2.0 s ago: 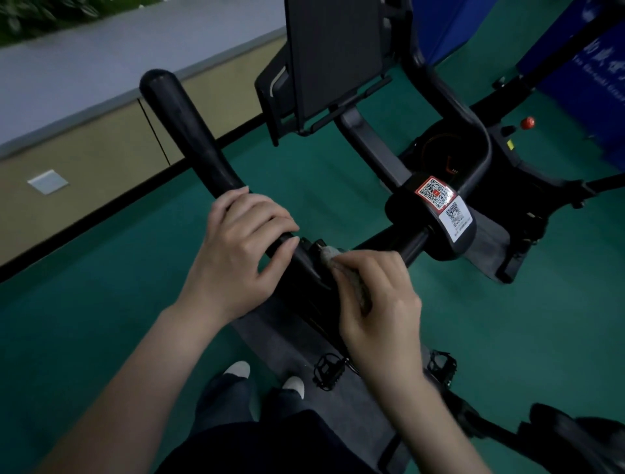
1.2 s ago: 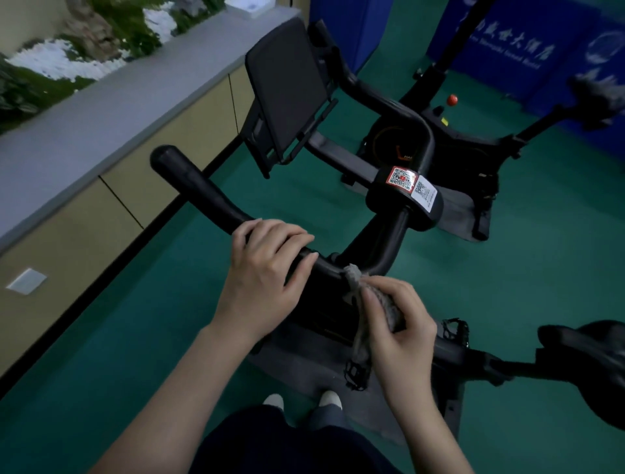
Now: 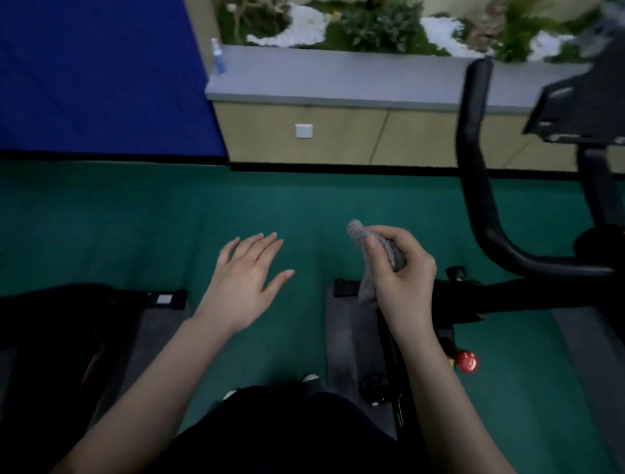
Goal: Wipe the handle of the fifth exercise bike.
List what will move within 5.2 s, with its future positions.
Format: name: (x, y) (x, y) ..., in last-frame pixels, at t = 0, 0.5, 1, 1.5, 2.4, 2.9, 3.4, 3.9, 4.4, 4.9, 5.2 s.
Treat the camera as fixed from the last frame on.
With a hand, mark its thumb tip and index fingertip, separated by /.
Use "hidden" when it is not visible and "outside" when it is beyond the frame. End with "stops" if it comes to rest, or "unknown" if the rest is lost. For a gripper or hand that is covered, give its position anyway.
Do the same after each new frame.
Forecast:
gray cleaning cloth: (377, 254) (140, 301) outside outside outside outside outside outside outside outside outside
left hand: (290, 270)/(280, 237) (76, 357)/(54, 324) outside outside outside outside outside outside outside outside outside
right hand: (368, 238)/(364, 236) (126, 282)/(111, 286) outside outside outside outside outside outside outside outside outside

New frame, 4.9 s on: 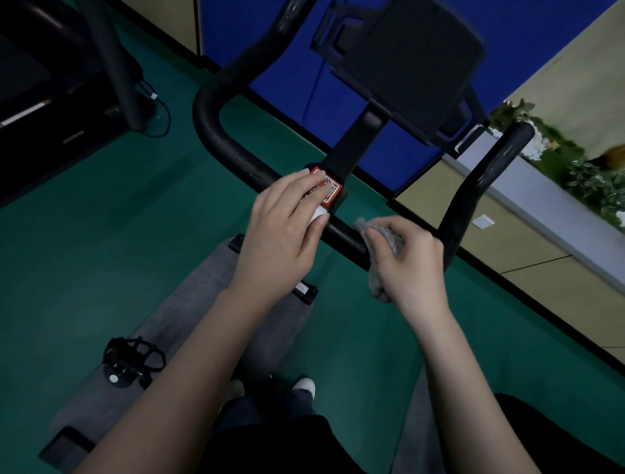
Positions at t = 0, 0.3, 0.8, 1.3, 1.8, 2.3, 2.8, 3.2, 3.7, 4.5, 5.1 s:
gray cleaning cloth: (381, 249) (364, 239) (351, 245) (347, 297) (310, 280) (315, 280) (324, 284) (349, 299) (367, 315) (420, 288) (407, 268)
left hand: (320, 208)/(325, 182) (320, 207)/(325, 181) (319, 208)/(325, 181) (320, 209)/(326, 182) (320, 210)/(326, 183) (320, 210)/(326, 183) (320, 210)/(326, 183) (322, 210)/(325, 183) (376, 245)/(368, 225) (376, 244)/(366, 230) (369, 237)/(366, 232)
right hand: (368, 226)/(363, 226) (354, 222)/(348, 217) (348, 237)/(352, 225) (360, 280)/(359, 273) (310, 248)/(312, 237) (316, 251)/(318, 237) (326, 260)/(331, 246) (351, 276)/(356, 261) (369, 285)/(367, 270) (416, 279)/(422, 260) (406, 262)/(399, 250)

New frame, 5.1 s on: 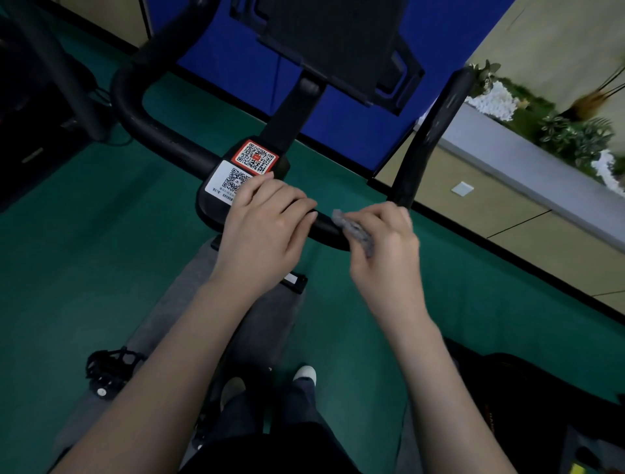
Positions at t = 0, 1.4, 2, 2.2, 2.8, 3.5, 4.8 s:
gray cleaning cloth: (355, 233) (376, 215) (403, 222) (401, 232) (392, 244) (377, 254) (377, 202)
left hand: (310, 205)/(309, 201) (334, 218)/(326, 215) (333, 216)/(327, 215) (332, 215)/(326, 215) (332, 213)/(324, 213) (336, 217)/(331, 211) (376, 223)/(359, 227)
right hand: (353, 226)/(346, 215) (359, 218)/(359, 214) (407, 226)/(417, 205) (403, 236)/(413, 217) (404, 242)/(407, 240) (391, 239)/(391, 236) (372, 196)/(366, 195)

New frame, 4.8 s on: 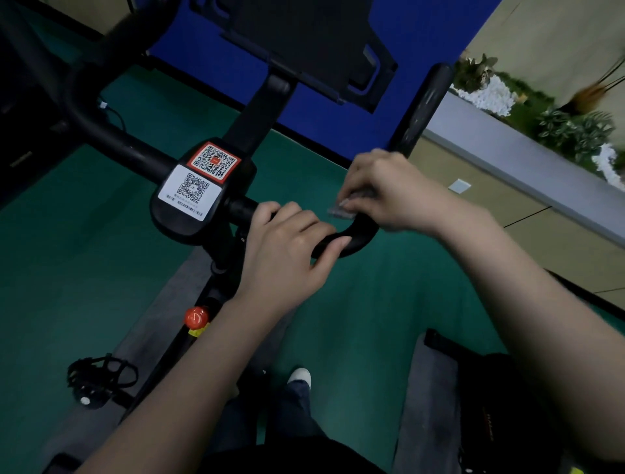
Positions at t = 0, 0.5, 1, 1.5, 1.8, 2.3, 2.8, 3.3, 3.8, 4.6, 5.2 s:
gray cleaning cloth: (350, 205) (366, 182) (363, 187) (397, 192) (398, 202) (384, 225) (361, 262) (375, 236) (405, 176) (373, 173) (371, 159)
left hand: (345, 229)/(329, 233) (344, 229)/(328, 234) (346, 227)/(330, 230) (367, 217)/(349, 209) (367, 222)/(355, 211) (367, 222)/(356, 210) (367, 221)/(358, 207) (380, 208)/(366, 190) (381, 205)/(366, 191) (387, 205)/(362, 199) (387, 203)/(363, 201)
right hand: (344, 200)/(338, 198) (344, 198)/(342, 189) (355, 191)/(354, 186) (405, 192)/(412, 190) (406, 202)/(412, 202) (385, 216)/(386, 217) (362, 230)/(366, 231) (382, 219)/(382, 221) (401, 178)/(401, 172) (362, 180)/(355, 177) (361, 165)/(354, 161)

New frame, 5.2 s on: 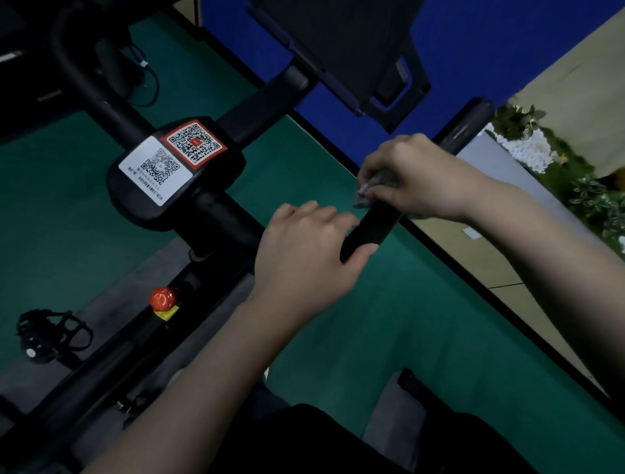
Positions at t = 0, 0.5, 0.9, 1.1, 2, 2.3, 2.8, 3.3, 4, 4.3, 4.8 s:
gray cleaning cloth: (377, 184) (402, 185) (421, 198) (428, 191) (399, 221) (393, 222) (397, 220) (452, 172) (414, 163) (415, 158) (425, 129)
left hand: (378, 239)/(355, 228) (383, 219)/(365, 199) (393, 217)/(386, 190) (391, 220)/(386, 190) (398, 222)/(394, 192) (398, 222)/(395, 192) (414, 205)/(398, 178) (408, 197)/(400, 173) stops
right hand: (364, 187)/(357, 182) (406, 188)/(404, 179) (418, 205)/(430, 197) (425, 200)/(437, 193) (401, 208)/(398, 201) (400, 207)/(392, 201) (412, 203)/(407, 193) (444, 170)/(458, 159) (415, 169)/(414, 156) (416, 168)/(416, 143) (411, 130)/(416, 123)

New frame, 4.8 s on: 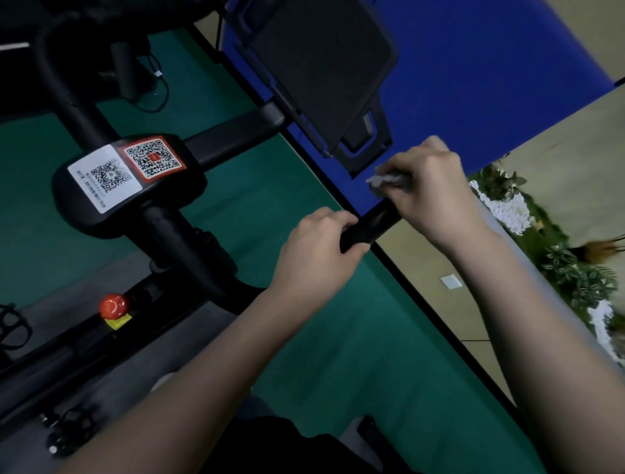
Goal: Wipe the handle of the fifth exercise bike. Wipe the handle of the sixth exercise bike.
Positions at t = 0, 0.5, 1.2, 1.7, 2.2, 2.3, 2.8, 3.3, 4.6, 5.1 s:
gray cleaning cloth: (389, 180) (396, 176) (454, 155) (448, 161) (407, 223) (409, 214) (367, 253) (373, 273) (495, 439) outside
left hand: (366, 240)/(359, 218) (372, 238)/(360, 217) (384, 228)/(381, 198) (385, 229)/(384, 200) (384, 229)/(383, 200) (384, 228)/(383, 199) (382, 229)/(385, 203) (383, 226)/(379, 202) (442, 385)/(437, 349) (441, 409)/(432, 370)
right hand: (375, 179)/(381, 173) (388, 171)/(392, 170) (450, 155)/(456, 145) (462, 153)/(454, 146) (425, 198)/(417, 187) (426, 191)/(420, 179) (376, 231)/(364, 215) (375, 256)/(369, 247) (503, 436)/(500, 422) outside

